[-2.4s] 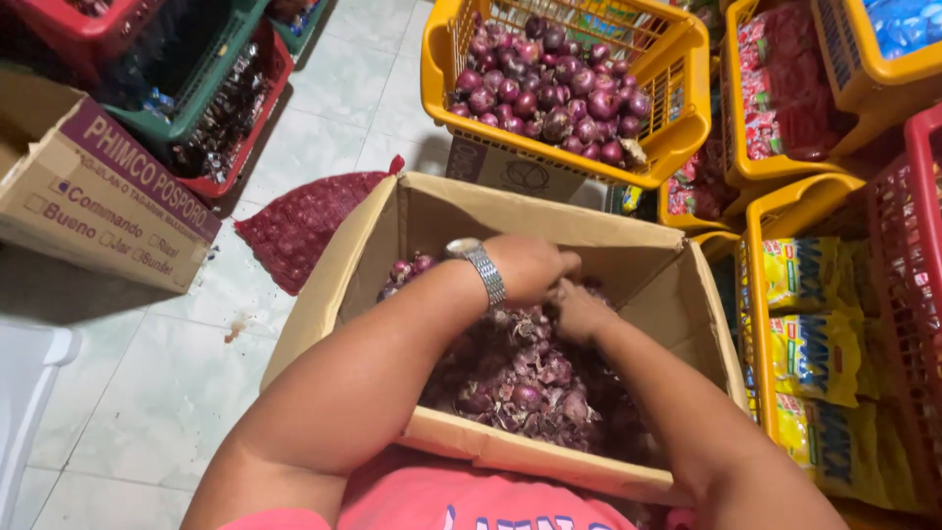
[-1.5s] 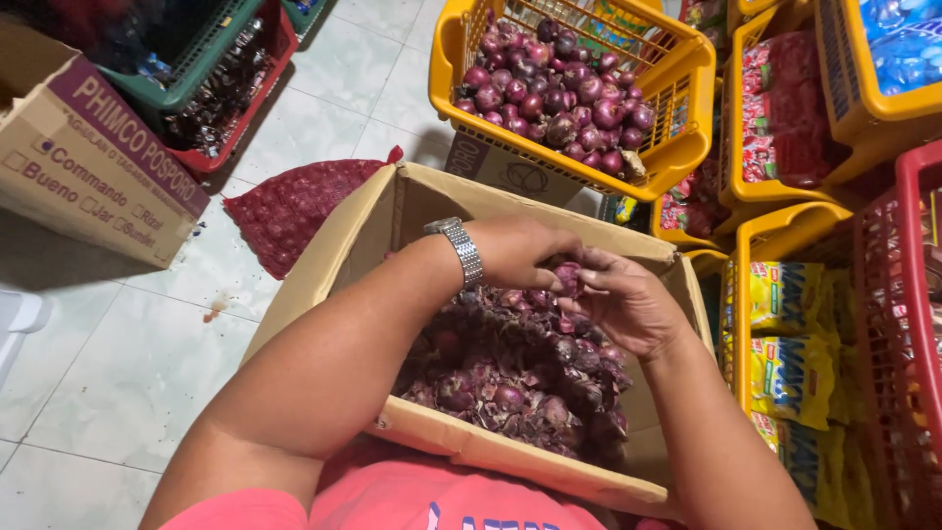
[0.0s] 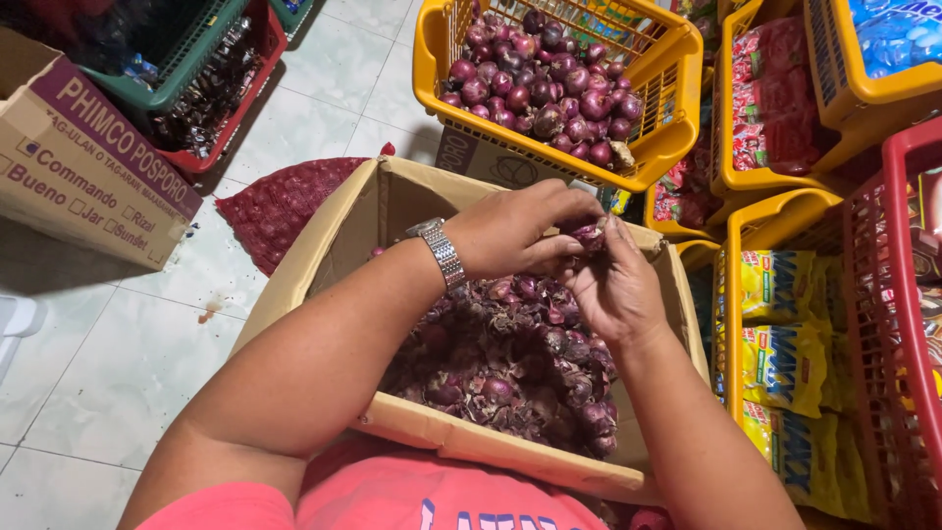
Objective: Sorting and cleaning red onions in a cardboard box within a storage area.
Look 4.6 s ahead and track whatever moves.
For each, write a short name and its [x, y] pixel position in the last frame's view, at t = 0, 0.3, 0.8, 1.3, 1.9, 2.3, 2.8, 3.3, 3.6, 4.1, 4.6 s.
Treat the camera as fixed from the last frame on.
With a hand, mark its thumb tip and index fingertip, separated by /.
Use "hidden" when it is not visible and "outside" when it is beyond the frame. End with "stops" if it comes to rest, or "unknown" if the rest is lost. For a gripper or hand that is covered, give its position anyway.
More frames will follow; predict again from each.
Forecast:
left hand: [576, 251]/[595, 211] [576, 247]/[593, 220] [570, 244]/[581, 222] [569, 253]/[568, 222] [567, 229]/[570, 203] [557, 217]/[562, 195] [563, 223]/[566, 198] [571, 251]/[581, 219] [570, 255]/[587, 218] [588, 232]/[594, 212] [583, 223]/[581, 209]
right hand: [615, 217]/[587, 204] [617, 218]/[588, 216] [617, 221]/[594, 217] [606, 220]/[593, 219] [572, 252]/[587, 218] [596, 249]/[594, 214] [576, 241]/[562, 216] [612, 220]/[573, 219] [619, 212]/[561, 202] [587, 243]/[582, 210] [581, 249]/[580, 241]

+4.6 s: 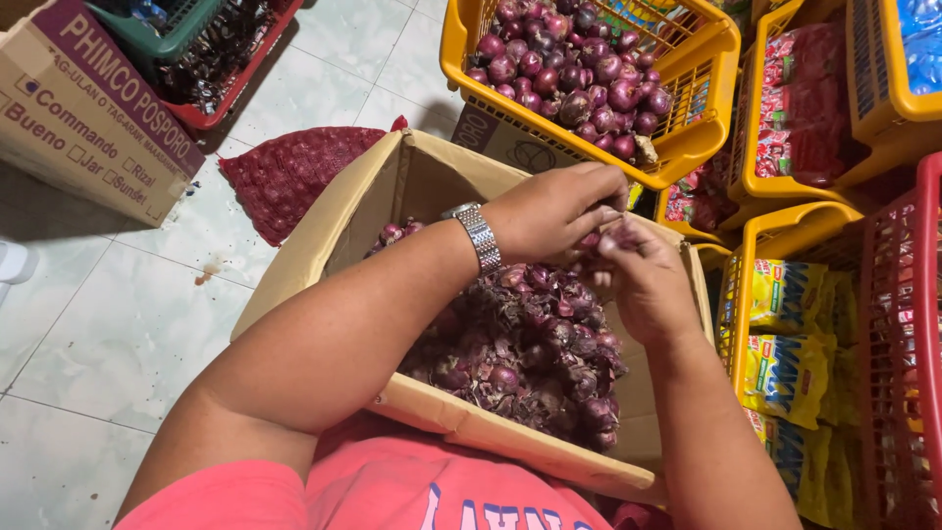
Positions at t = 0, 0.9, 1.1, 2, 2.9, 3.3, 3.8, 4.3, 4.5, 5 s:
red onion: [601, 238] [610, 228] [625, 222] [621, 233] [607, 234] [611, 220] [622, 222] [639, 226] [637, 218] [629, 222]
left hand: [614, 218]/[613, 203] [616, 214]/[617, 200] [615, 208]/[615, 195] [627, 221]/[628, 207] [611, 217]/[609, 202] [613, 194]/[612, 187] [619, 191]/[617, 194] [609, 185]/[601, 174] [584, 225]/[594, 207] [608, 239]/[625, 187]
right hand: [604, 244]/[603, 236] [592, 237]/[587, 211] [605, 238]/[629, 212] [652, 221]/[640, 191] [628, 247]/[628, 208] [631, 234]/[628, 194] [617, 236]/[628, 200] [664, 229]/[652, 197] [674, 217]/[648, 191] [665, 214]/[648, 196]

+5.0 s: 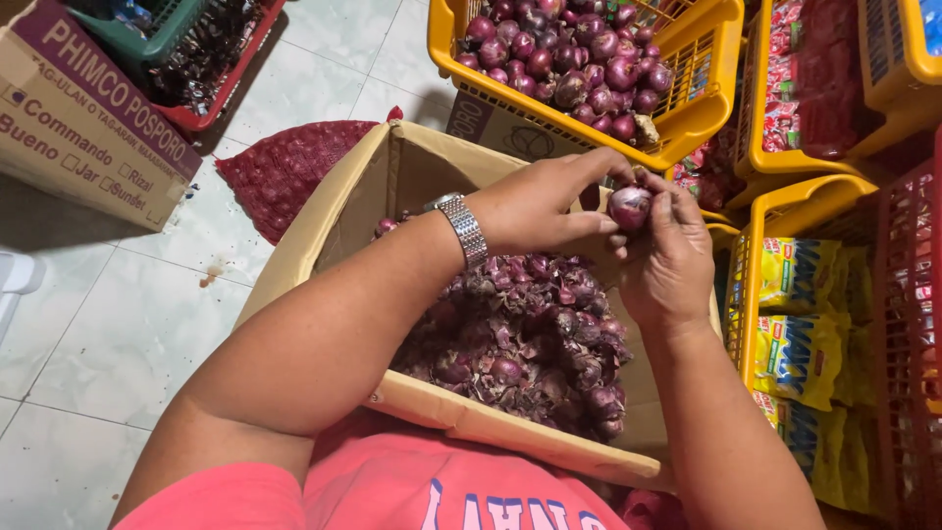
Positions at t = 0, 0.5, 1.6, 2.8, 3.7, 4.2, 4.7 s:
red onion: [629, 208] [626, 208] [608, 209] [599, 229] [603, 216] [604, 211] [596, 212]
left hand: [607, 226]/[623, 171] [617, 233]/[643, 176] [602, 240]/[621, 191] [596, 254]/[609, 212] [599, 237]/[618, 205] [600, 234]/[616, 197] [594, 240]/[605, 191]
right hand: [666, 198]/[648, 179] [667, 214]/[663, 189] [623, 236]/[639, 211] [623, 240]/[635, 226] [614, 247]/[633, 210] [611, 241]/[623, 205] [618, 229]/[620, 213]

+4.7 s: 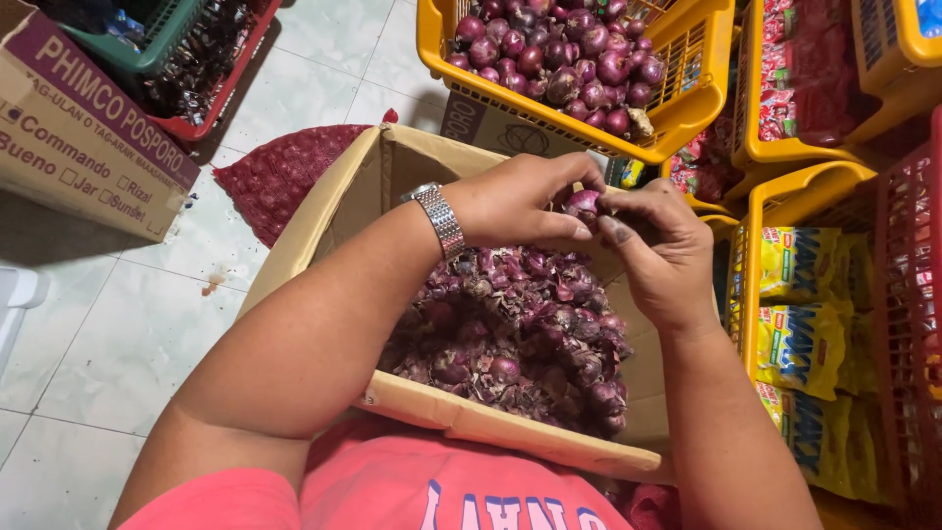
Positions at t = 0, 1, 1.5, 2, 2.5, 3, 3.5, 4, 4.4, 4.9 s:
red onion: [584, 208] [587, 217] [577, 232] [604, 207] [621, 201] [612, 202] [597, 210] [602, 209] [622, 226] [608, 208]
left hand: [584, 236]/[594, 187] [582, 247]/[596, 194] [571, 259]/[584, 219] [597, 219]/[610, 192] [591, 210]/[603, 179] [588, 208]/[588, 186] [583, 211]/[570, 193] [582, 191]/[576, 182] [569, 182]/[571, 167] [581, 217]/[597, 183]
right hand: [607, 224]/[608, 208] [607, 233]/[621, 210] [601, 236]/[608, 232] [588, 244]/[625, 177] [620, 229]/[635, 175] [610, 226]/[626, 186] [588, 227]/[610, 197] [628, 218]/[610, 185] [661, 230]/[627, 182] [632, 205]/[617, 185]

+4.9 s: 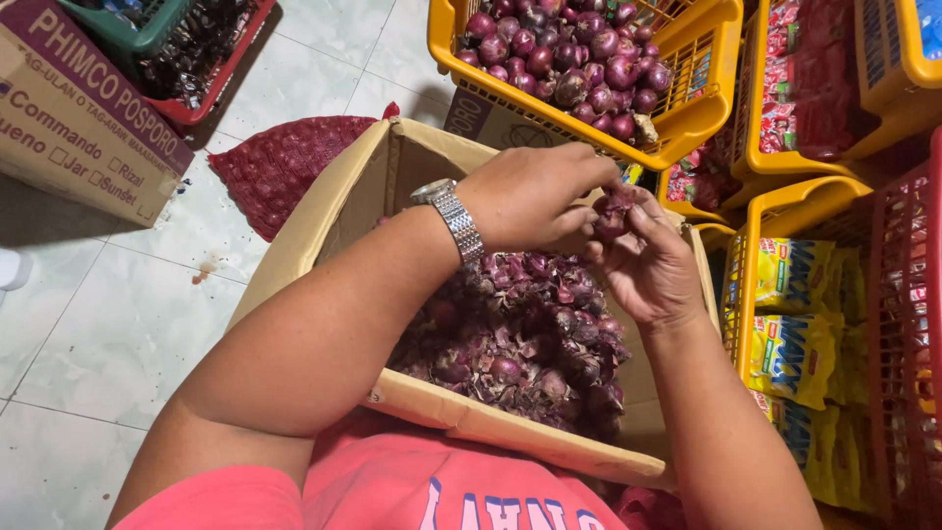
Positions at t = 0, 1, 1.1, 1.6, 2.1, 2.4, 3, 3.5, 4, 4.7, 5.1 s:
red onion: [615, 211] [613, 215] [610, 218] [613, 221] [642, 202] [625, 200] [607, 219] [609, 208] [606, 210] [612, 220] [596, 215]
left hand: [590, 218]/[607, 185] [599, 210]/[604, 177] [600, 205]/[600, 169] [573, 173]/[581, 152] [567, 177]/[572, 154] [554, 199]/[567, 185] [603, 228]/[609, 192] [590, 240]/[583, 181] [585, 224]/[595, 184] [614, 216]/[612, 196] [586, 178]/[593, 159]
right hand: [638, 208]/[623, 188] [624, 218]/[630, 189] [626, 225]/[627, 193] [644, 236]/[623, 193] [665, 207]/[647, 182] [641, 200]/[630, 181] [626, 208]/[622, 195] [631, 216]/[623, 179] [628, 203]/[611, 188] [633, 213]/[623, 188] [618, 213]/[615, 190]

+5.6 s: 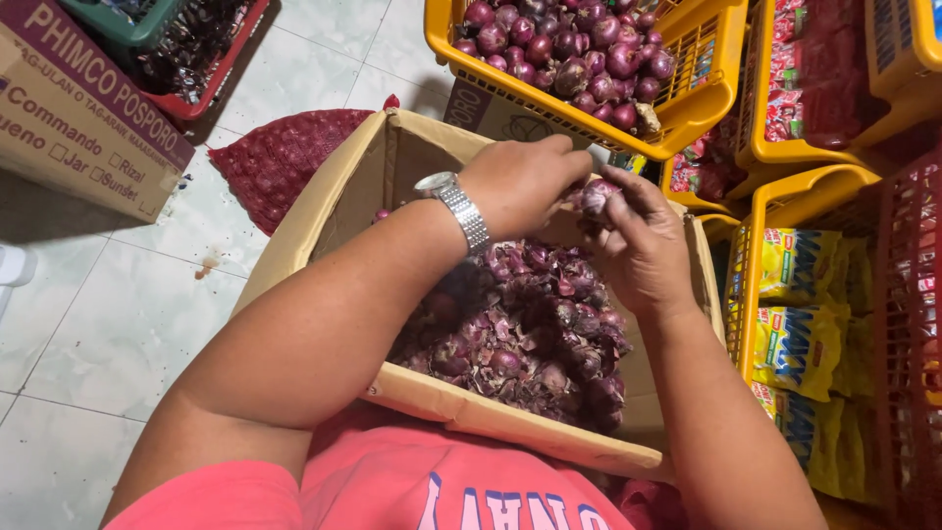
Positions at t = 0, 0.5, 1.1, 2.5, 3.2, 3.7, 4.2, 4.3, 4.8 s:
red onion: [598, 200] [588, 217] [585, 203] [604, 98] hidden hidden hidden hidden hidden
red onion: hidden hidden hidden hidden hidden hidden [539, 240] [544, 239] [577, 214]
left hand: [561, 201]/[574, 175] [571, 239]/[585, 191] [589, 235]/[589, 191] [556, 264]/[563, 234] [546, 218]/[553, 194] [544, 216]/[551, 197] [542, 206]/[551, 183] [536, 201]/[548, 180] [570, 225]/[594, 187]
right hand: [614, 199]/[609, 170] [614, 202]/[614, 194] [608, 207]/[614, 210] [623, 74]/[621, 68] [495, 269]/[497, 225] [492, 263]/[486, 241] [526, 270]/[511, 227] [551, 261]/[528, 215] [593, 198]/[554, 206]

